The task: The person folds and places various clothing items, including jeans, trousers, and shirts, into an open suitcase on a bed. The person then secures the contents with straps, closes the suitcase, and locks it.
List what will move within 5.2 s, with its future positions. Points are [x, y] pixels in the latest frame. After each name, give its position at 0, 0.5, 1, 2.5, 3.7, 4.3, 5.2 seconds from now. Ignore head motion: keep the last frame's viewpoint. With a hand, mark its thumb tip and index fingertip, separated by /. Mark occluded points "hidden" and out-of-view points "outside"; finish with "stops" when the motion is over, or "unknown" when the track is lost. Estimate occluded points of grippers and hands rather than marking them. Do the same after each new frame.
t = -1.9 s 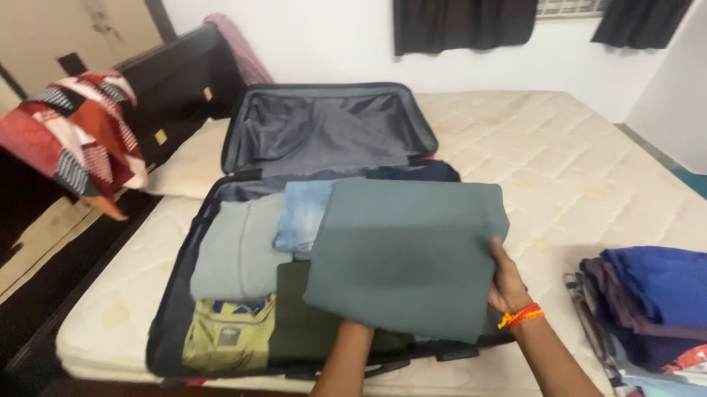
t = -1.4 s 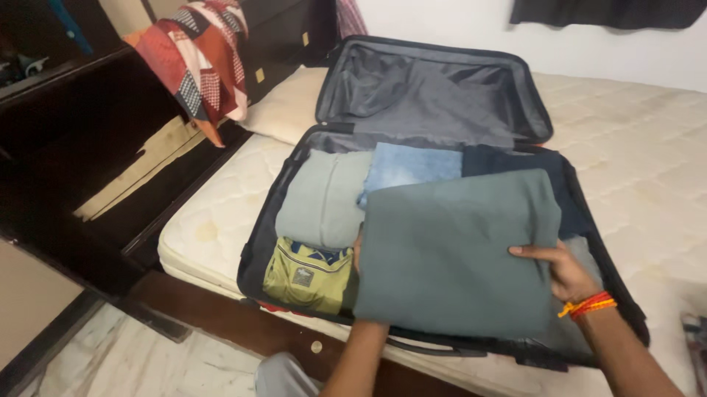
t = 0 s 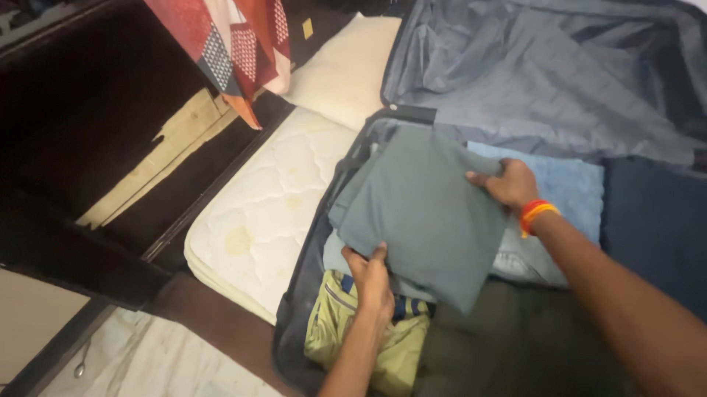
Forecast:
folded grey-green trousers: [420, 212] [434, 201] [424, 210] stops
royal blue T-shirt: outside outside outside outside outside outside [361, 325]
left hand: [385, 242]/[359, 232] [430, 211]/[410, 190] [463, 245]/[437, 199] outside outside [614, 338]/[623, 323] [323, 315]/[312, 288]
right hand: [467, 174]/[497, 170] [430, 187]/[447, 155] [443, 216]/[445, 185] outside outside outside [379, 354]/[406, 323]

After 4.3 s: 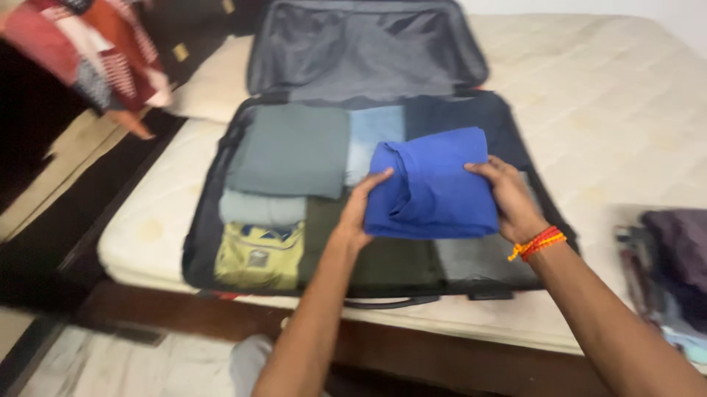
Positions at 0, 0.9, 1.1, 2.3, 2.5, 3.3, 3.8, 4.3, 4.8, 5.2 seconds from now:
royal blue T-shirt: [431, 185] [262, 249] [260, 253] stops
purple T-shirt: [679, 248] [679, 248] [679, 248] [679, 248] [679, 248] [679, 248] outside [706, 198] [470, 173] [361, 194]
left hand: [386, 171]/[402, 168] [238, 261]/[224, 245] [233, 260]/[227, 250] [311, 222]/[304, 221] [390, 204]/[390, 206] [663, 271]/[651, 278] [640, 304]/[635, 308] [626, 264]/[645, 265] [435, 182]/[463, 168] [327, 187]/[357, 179]
right hand: [469, 168]/[460, 157] [279, 262]/[296, 236] [278, 248]/[287, 239] [387, 218]/[387, 207] [459, 196]/[457, 192] outside outside outside [563, 174]/[534, 166] [415, 189]/[403, 188]

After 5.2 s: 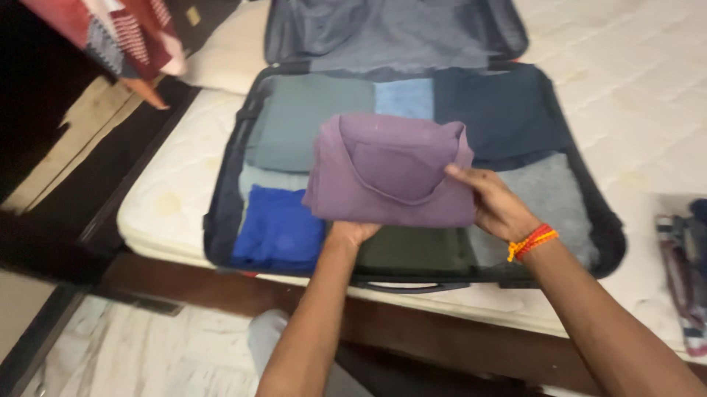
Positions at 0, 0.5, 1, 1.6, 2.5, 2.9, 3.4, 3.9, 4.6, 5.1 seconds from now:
purple T-shirt: [392, 171] [290, 215] [285, 219] [277, 226] stops
navy printed T-shirt: outside outside outside outside outside outside outside outside outside [524, 203]
left hand: [356, 162]/[387, 156] [251, 222]/[236, 199] [247, 209]/[231, 195] [287, 221]/[267, 188] [433, 182]/[428, 174] [585, 220]/[578, 216] [625, 245]/[617, 244] [630, 252]/[625, 253] [582, 142]/[593, 140] [444, 203]/[440, 170]
right hand: [454, 168]/[438, 166] [327, 217]/[345, 170] [326, 208]/[345, 196] [284, 249]/[294, 203] [543, 207]/[552, 187] outside outside outside outside [591, 206]/[572, 200]

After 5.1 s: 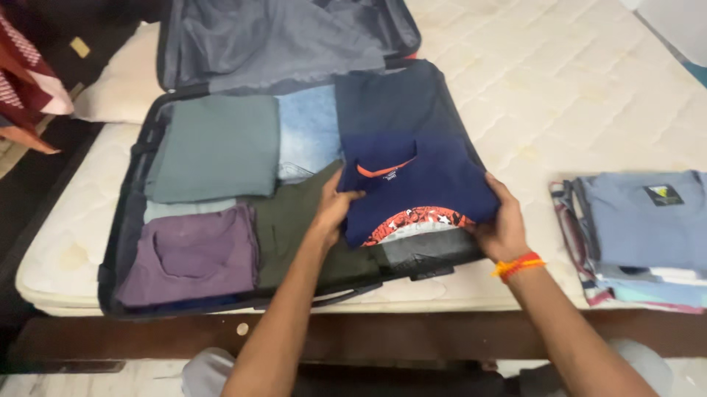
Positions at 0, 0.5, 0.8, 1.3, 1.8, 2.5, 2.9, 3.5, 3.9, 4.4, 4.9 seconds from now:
navy printed T-shirt: [414, 190] [317, 224] [316, 223] [312, 227] stops
grey-blue T-shirt: [650, 218] [650, 218] [650, 218] [650, 218] [650, 218] [650, 218] [650, 218] [650, 218] [686, 221] [697, 216] [706, 172]
left hand: [363, 198]/[356, 166] [275, 232]/[246, 212] [271, 241]/[247, 229] [325, 238]/[315, 204] [328, 241]/[316, 204] [325, 234]/[302, 188] [320, 231]/[298, 188] [451, 206]/[442, 178] [572, 263]/[571, 240] [574, 270]/[573, 258] [551, 260]/[569, 253]
right hand: [486, 180]/[472, 176] [359, 234]/[370, 215] [361, 224]/[381, 203] [315, 244]/[324, 202] [313, 236]/[322, 192] [316, 227]/[324, 187] [345, 260]/[346, 225] [593, 215]/[604, 205] [670, 253]/[671, 259] [688, 225]/[673, 234] outside

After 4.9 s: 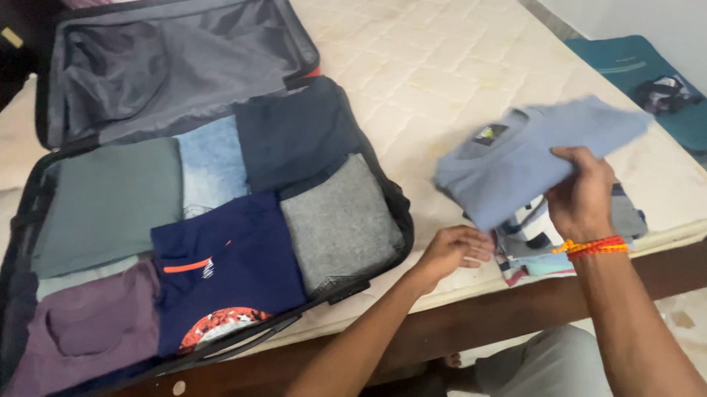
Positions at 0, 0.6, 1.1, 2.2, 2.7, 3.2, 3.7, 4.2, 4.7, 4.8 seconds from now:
grey-blue T-shirt: [530, 157] [340, 211] [339, 212] [332, 215] stops
plaid collared shirt: [541, 226] [541, 226] [541, 226] [541, 226] [541, 226] [541, 226] [541, 226] [585, 187] [593, 179] [588, 180]
left hand: [467, 248]/[483, 237] [308, 200]/[296, 192] [319, 218]/[302, 222] [355, 216]/[335, 182] [347, 209]/[331, 185] [402, 241]/[390, 200] [428, 215]/[423, 195] [506, 235]/[502, 222] [507, 210]/[502, 219] [512, 203]/[499, 210]
right hand: [563, 149]/[562, 132] [360, 194]/[380, 174] [370, 201]/[378, 187] [344, 255]/[355, 202] [373, 258]/[370, 239] [530, 228]/[531, 225] [575, 226]/[574, 234] [571, 211]/[568, 200] [583, 206]/[567, 202] [589, 221]/[574, 224]

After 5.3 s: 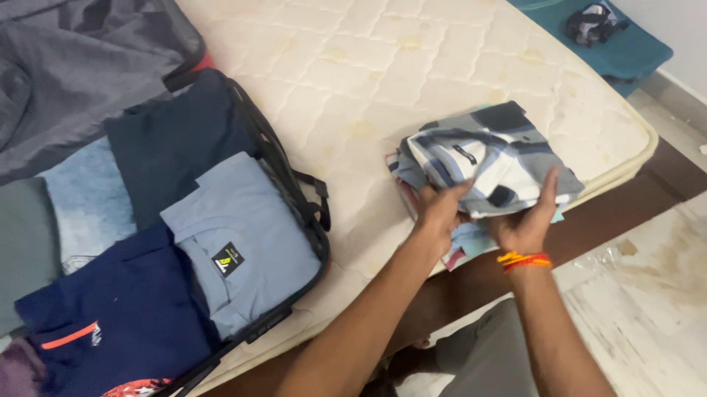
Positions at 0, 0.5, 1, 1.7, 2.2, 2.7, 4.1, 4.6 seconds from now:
plaid collared shirt: [492, 158] [461, 142] [266, 194] [36, 304] outside outside stops
left hand: [471, 178]/[466, 176] [377, 190]/[415, 191] [193, 198]/[209, 180] outside outside outside outside [45, 355]/outside
right hand: [550, 171]/[516, 156] [509, 150]/[496, 143] [313, 164]/[306, 162] [70, 276]/[68, 251] [6, 383]/[21, 334] outside outside/[21, 366] [122, 349]/[121, 290]

